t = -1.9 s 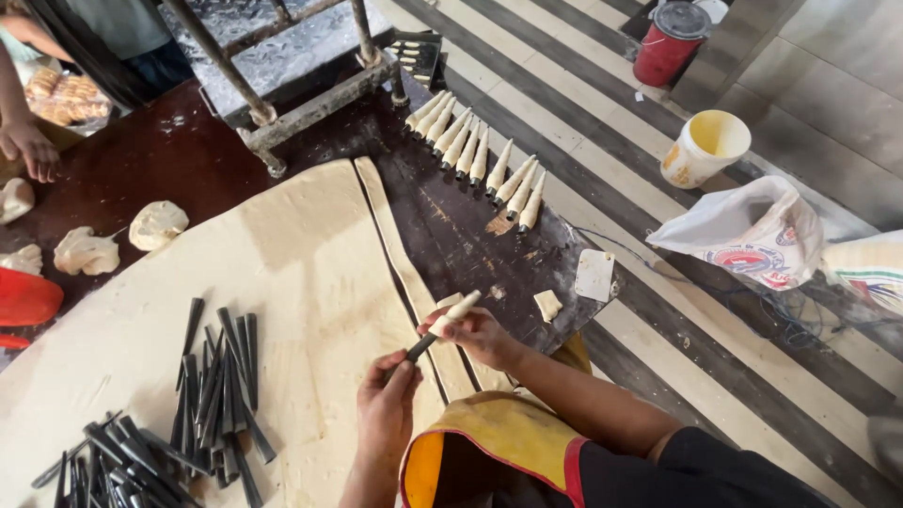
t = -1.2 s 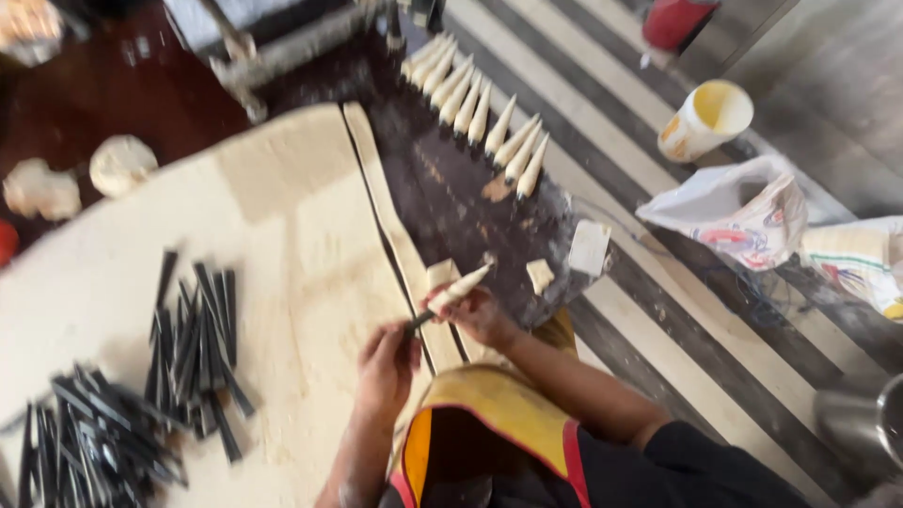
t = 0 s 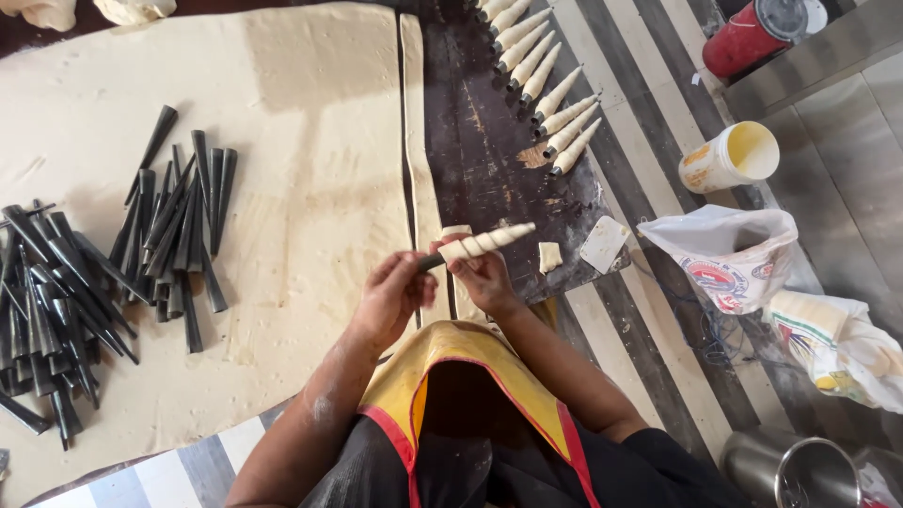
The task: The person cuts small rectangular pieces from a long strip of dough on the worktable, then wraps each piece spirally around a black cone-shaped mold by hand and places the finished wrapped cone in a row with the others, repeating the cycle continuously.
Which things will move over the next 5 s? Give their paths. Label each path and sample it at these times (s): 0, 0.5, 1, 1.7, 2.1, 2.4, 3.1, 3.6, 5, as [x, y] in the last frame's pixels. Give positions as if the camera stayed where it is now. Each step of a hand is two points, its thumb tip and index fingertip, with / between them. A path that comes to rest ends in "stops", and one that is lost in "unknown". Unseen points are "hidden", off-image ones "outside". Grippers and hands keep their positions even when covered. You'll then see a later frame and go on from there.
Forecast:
black cone mold wrapped in dough: [477, 246] [481, 245] [484, 245] [492, 242] [498, 237] [494, 239] [468, 254] [503, 216] [585, 148]
shorter strip of dough: [464, 294] [466, 298] [464, 298] [476, 305] [487, 310] [489, 313] [473, 314] [494, 306] [447, 275]
left hand: [411, 259]/[423, 259] [419, 263]/[427, 257] [425, 265]/[427, 257] [431, 268]/[426, 263] [433, 265]/[437, 255] [429, 267]/[432, 263] [445, 274]/[440, 252] [489, 245]/[479, 220] [342, 287]/[335, 280]
right hand: [452, 261]/[444, 241] [450, 264]/[444, 241] [447, 267]/[443, 244] [453, 267]/[445, 248] [454, 267]/[444, 252] [453, 271]/[446, 251] [436, 284]/[430, 278] [481, 260]/[471, 252] [443, 261]/[442, 245]

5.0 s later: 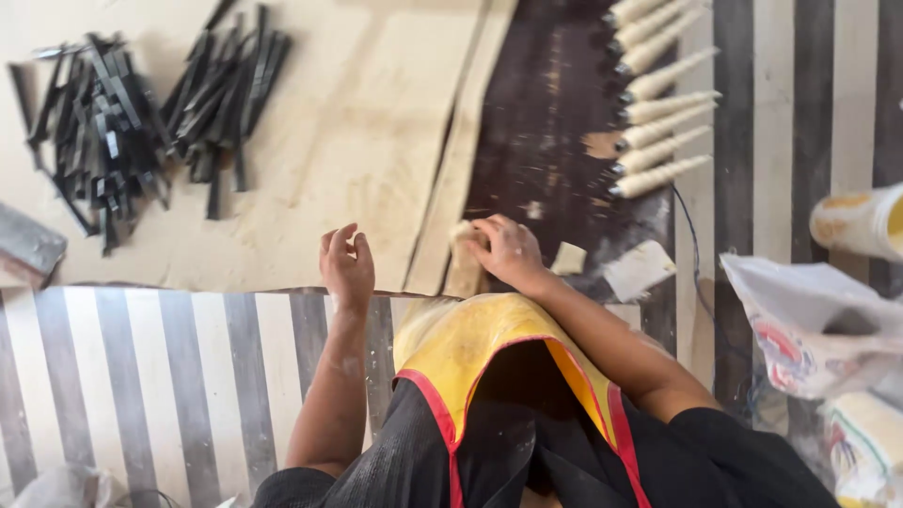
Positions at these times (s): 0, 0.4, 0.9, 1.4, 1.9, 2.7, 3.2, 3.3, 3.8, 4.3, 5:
black cone mold wrapped in dough: [238, 155] [238, 155] [278, 161] [463, 204] [475, 205] [465, 237] [469, 232] [474, 232] [482, 233] [483, 232] [491, 224]
shorter strip of dough: [464, 262] [490, 246] [489, 254] [464, 252] [485, 263] [480, 271] [482, 267] [482, 267] [482, 274] stops
left hand: [360, 236]/[356, 227] [277, 193]/[266, 183] [291, 184]/[278, 161] [456, 234]/[449, 229] [443, 218]/[451, 211] [434, 249]/[442, 232] [433, 251]/[450, 253] [438, 252]/[445, 235] [441, 250]/[449, 234] [449, 251]/[452, 237] [448, 241]/[451, 243]
right hand: [465, 247]/[472, 231] [520, 210]/[527, 203] [513, 218]/[510, 210] [471, 236]/[465, 213] [502, 229]/[492, 224] [502, 223]/[494, 214] [512, 219]/[503, 206] [513, 218]/[503, 204] [504, 224]/[491, 209] [498, 225]/[484, 214] [490, 230]/[479, 215]

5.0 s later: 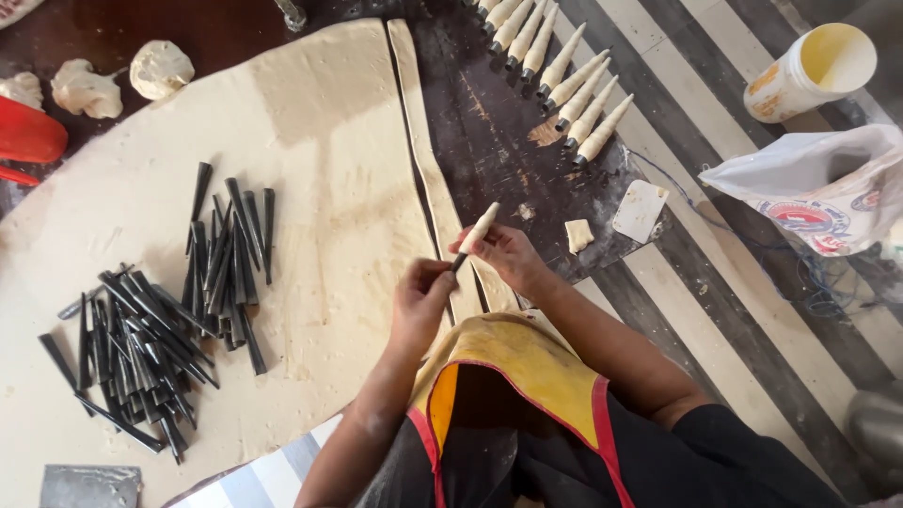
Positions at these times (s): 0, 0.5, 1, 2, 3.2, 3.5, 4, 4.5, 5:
black cone mold wrapped in dough: [473, 238] [479, 236] [482, 237] [489, 247] [505, 249] [508, 248] [509, 242] [504, 231] [504, 231]
shorter strip of dough: [492, 285] [484, 285] [478, 288] [466, 297] [479, 296] [486, 295] [483, 293] [488, 297] hidden
left hand: [447, 273]/[452, 274] [433, 268]/[439, 266] [428, 261]/[439, 260] [432, 261]/[439, 264] [446, 271]/[451, 266] [449, 268]/[458, 270] [456, 272]/[459, 265] [465, 275]/[457, 268] [457, 270]/[454, 268]
right hand: [475, 244]/[461, 238] [476, 244]/[464, 234] [472, 248]/[463, 237] [469, 261]/[461, 244] [473, 272]/[466, 252] [478, 273]/[472, 255] [478, 270]/[470, 255] [482, 260]/[475, 248] [478, 265]/[473, 260]

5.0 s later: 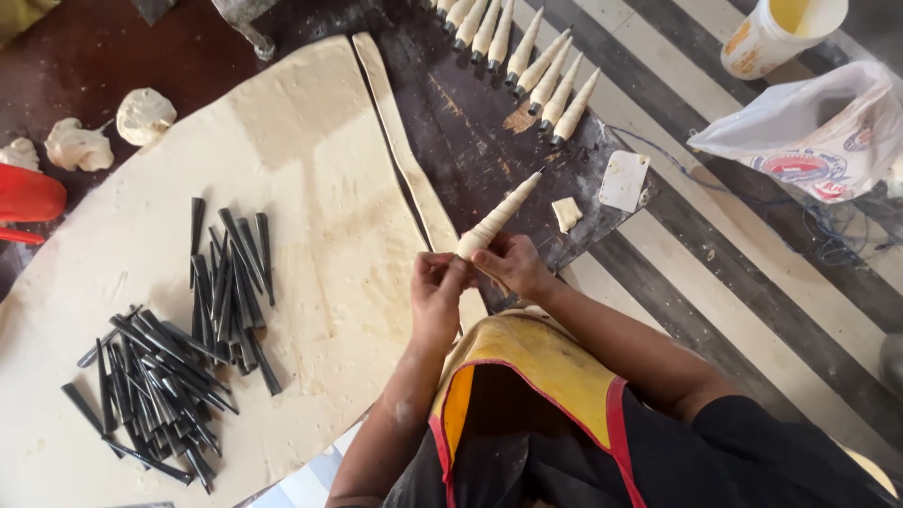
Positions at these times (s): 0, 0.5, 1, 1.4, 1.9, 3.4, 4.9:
black cone mold wrapped in dough: [497, 219] [500, 217] [490, 230] [512, 210] [587, 129] hidden [574, 115]
black cone mold: [265, 254] [265, 254] [265, 254] [265, 254] [265, 254] [265, 254] [390, 246]
long strip of dough: [406, 164] [406, 164] [406, 164] [406, 164] [406, 164] [406, 164] [423, 247]
left hand: [455, 263]/[451, 261] [473, 264]/[458, 256] [485, 262]/[471, 246] [500, 242]/[490, 221] [564, 175]/[549, 151] [224, 267]/[204, 255] [401, 268]/[391, 271]
right hand: [475, 255]/[469, 251] [480, 264]/[474, 255] [477, 294]/[480, 300] [500, 257]/[487, 248] [553, 200]/[546, 191] [358, 88]/[367, 72] [414, 267]/[396, 240]

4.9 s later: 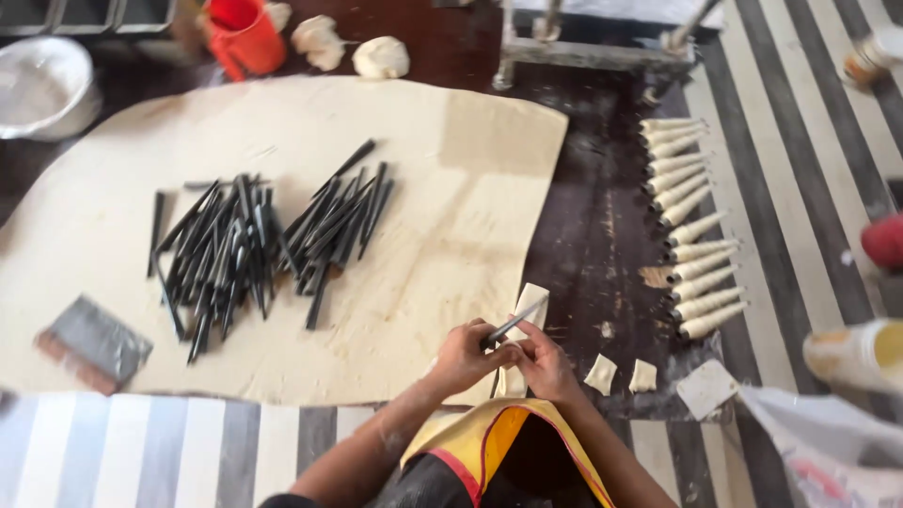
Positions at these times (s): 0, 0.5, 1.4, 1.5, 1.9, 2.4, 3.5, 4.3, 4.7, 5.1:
black cone mold: [511, 325] [541, 317] [510, 330] [510, 328] [499, 335] [504, 354] [513, 356] [510, 334] [494, 354] [494, 368]
long strip of dough: [522, 339] [525, 339] [522, 351] [519, 352] [515, 351] [523, 350] [523, 353] [520, 354] stops
left hand: [513, 349]/[500, 343] [521, 350]/[513, 345] [488, 349]/[492, 334] [488, 346]/[491, 332] [496, 351]/[496, 334] [497, 355]/[516, 358] [503, 359]/[519, 364] [495, 355]/[496, 343] [480, 355]/[496, 358] [489, 366]/[508, 378]
right hand: [509, 350]/[508, 319] [521, 355]/[518, 347] [538, 317]/[529, 312] [534, 322]/[526, 314] [541, 319]/[531, 315] [559, 321]/[547, 314] [559, 328]/[549, 315] [542, 331]/[527, 322] [538, 335]/[526, 327] [546, 344]/[535, 335]

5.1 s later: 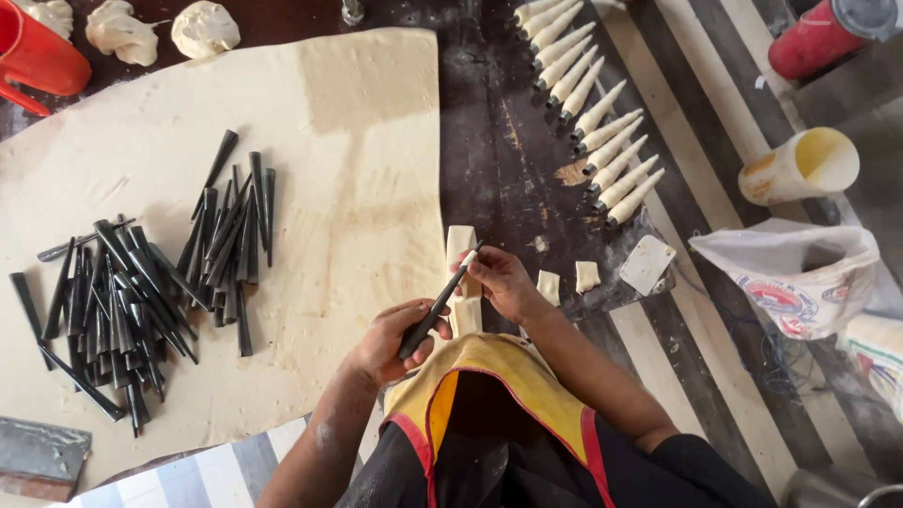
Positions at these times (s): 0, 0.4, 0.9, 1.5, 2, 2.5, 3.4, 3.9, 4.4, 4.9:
black cone mold: [439, 303] [440, 308] [453, 287] [442, 282] [454, 278] [451, 290] [461, 268] [460, 278] [457, 275] [462, 269]
left hand: [421, 306]/[444, 310] [426, 308]/[451, 312] [436, 306]/[437, 296] [433, 303]/[429, 284] [434, 306]/[444, 298] [437, 313]/[451, 309] [439, 294]/[437, 292] [441, 296]/[444, 295] [434, 288]/[436, 286] [428, 286]/[432, 280]

